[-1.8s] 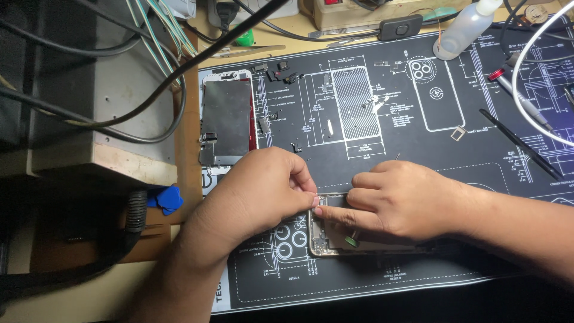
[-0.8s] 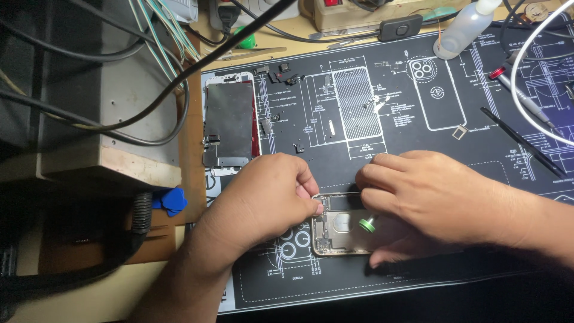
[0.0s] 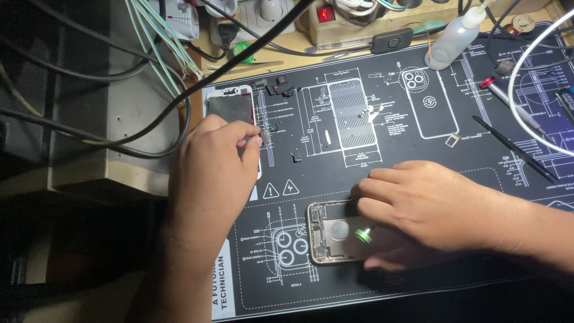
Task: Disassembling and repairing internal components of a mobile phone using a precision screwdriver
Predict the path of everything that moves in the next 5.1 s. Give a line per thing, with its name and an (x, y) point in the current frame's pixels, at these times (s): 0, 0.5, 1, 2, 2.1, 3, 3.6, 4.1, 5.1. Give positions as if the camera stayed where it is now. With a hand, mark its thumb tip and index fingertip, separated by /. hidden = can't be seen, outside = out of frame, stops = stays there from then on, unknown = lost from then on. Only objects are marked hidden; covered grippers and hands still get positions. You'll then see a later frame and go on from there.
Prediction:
precision screwdriver with green cap: (367, 231) (368, 230) (368, 230) (369, 229) (369, 229) (368, 229) (379, 223) (440, 206) (427, 195)
small silver metal bracket: (265, 137) (265, 136) (262, 138) (316, 213) stops
left hand: (254, 140)/(259, 133) (266, 148)/(261, 142) (261, 146)/(262, 136) (306, 209)/(310, 213) (305, 209)/(310, 214) (315, 210)/(306, 212) (245, 145)/(249, 154) (251, 137)/(256, 136) (262, 133)/(264, 126)
right hand: (361, 268)/(383, 218) (361, 262)/(383, 217) (363, 260)/(384, 216) (362, 260)/(376, 214) (363, 260)/(376, 214) (361, 259)/(377, 216) (378, 223)/(386, 204) (450, 241)/(414, 191) (438, 222)/(405, 185)

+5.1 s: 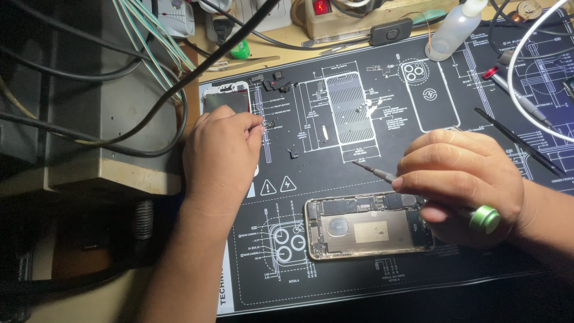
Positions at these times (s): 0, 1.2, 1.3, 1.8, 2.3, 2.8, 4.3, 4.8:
precision screwdriver with green cap: (420, 190) (418, 191) (414, 188) (373, 153) (326, 105) (304, 90) (333, 120) (375, 85)
left hand: (259, 130)/(260, 122) (256, 121)/(255, 120) (256, 122)/(255, 120) (259, 125)/(257, 129) (242, 103)/(243, 111) (243, 123)/(243, 131) (269, 185)/(269, 191) (268, 189)/(267, 195)
right hand: (430, 217)/(399, 180) (429, 219)/(399, 181) (425, 214)/(396, 177) (382, 161)/(357, 145) (332, 116)/(343, 122) (294, 97)/(305, 121) (339, 120)/(330, 115) (392, 72)/(370, 78)

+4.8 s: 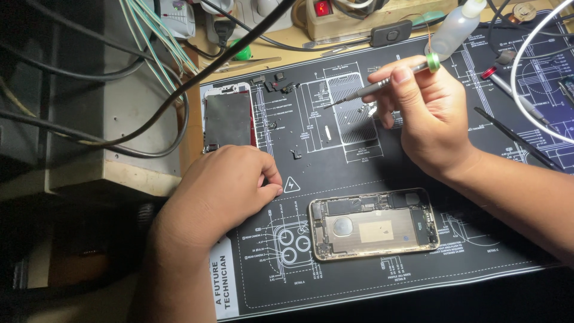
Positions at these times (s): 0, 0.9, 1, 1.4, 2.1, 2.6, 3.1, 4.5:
precision screwdriver with green cap: (380, 84) (334, 125) (333, 124) (332, 121) (410, 104) (398, 119) (401, 119) (405, 116)
right hand: (397, 71)/(374, 77) (338, 132)/(329, 124) (339, 129)/(329, 120) (339, 125)/(329, 117) (409, 107)/(406, 71) (399, 116)/(419, 61) (403, 115)/(426, 59) (399, 115)/(426, 63)

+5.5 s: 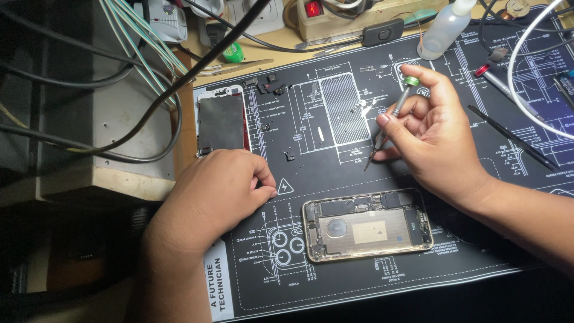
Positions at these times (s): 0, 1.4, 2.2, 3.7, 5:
precision screwdriver with green cap: (391, 120) (340, 175) (333, 210) (324, 206) (344, 207)
left hand: (263, 190)/(265, 200) (307, 211)/(286, 223) (308, 209)/(289, 218) stops
right hand: (381, 119)/(403, 71) (335, 186)/(351, 148) (331, 221)/(339, 193) (321, 218)/(325, 188) (339, 217)/(357, 188)

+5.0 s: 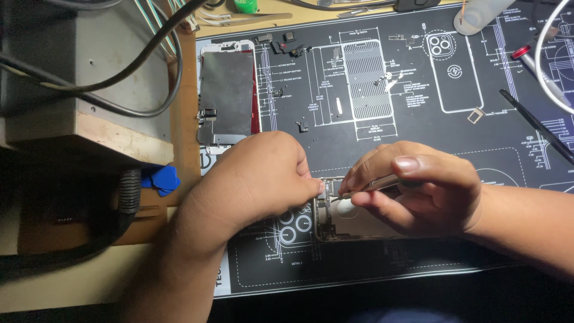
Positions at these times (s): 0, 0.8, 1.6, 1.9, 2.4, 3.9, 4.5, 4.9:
precision screwdriver with green cap: (374, 186) (348, 189) (337, 214) (336, 222) (334, 220) (351, 216) (411, 174) (429, 169)
left hand: (319, 188)/(298, 197) (318, 188)/(299, 195) (317, 190)/(300, 195) (315, 190)/(299, 195) (318, 190)/(298, 196) (317, 188)/(298, 200) (315, 178)/(297, 203) (308, 128)/(290, 150)
right hand: (362, 198)/(401, 165) (343, 199)/(357, 170) (349, 225)/(339, 210) (352, 235)/(338, 223) (337, 224)/(338, 220) (353, 222)/(363, 220) (393, 180)/(465, 162) (407, 174)/(489, 158)

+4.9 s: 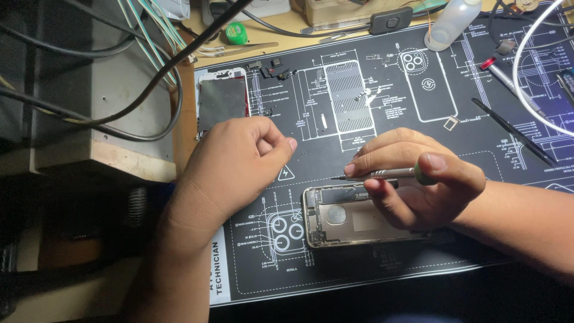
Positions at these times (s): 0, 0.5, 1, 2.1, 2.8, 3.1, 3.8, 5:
precision screwdriver with green cap: (386, 174) (406, 158) (403, 121) (400, 121) (361, 96) (363, 94) (365, 98) (358, 244)
left hand: (292, 144)/(277, 164) (256, 115)/(257, 119) (261, 136)/(264, 140) (289, 149)/(288, 137) (290, 153)/(283, 145) (289, 152)/(282, 146) (289, 152)/(281, 148) (320, 226)/(283, 237)
right hand: (374, 180)/(424, 163) (396, 158)/(477, 142) (395, 133)/(475, 78) (391, 128)/(450, 80) (353, 106)/(375, 59) (355, 104)/(378, 56) (361, 103)/(385, 50) (374, 247)/(336, 241)

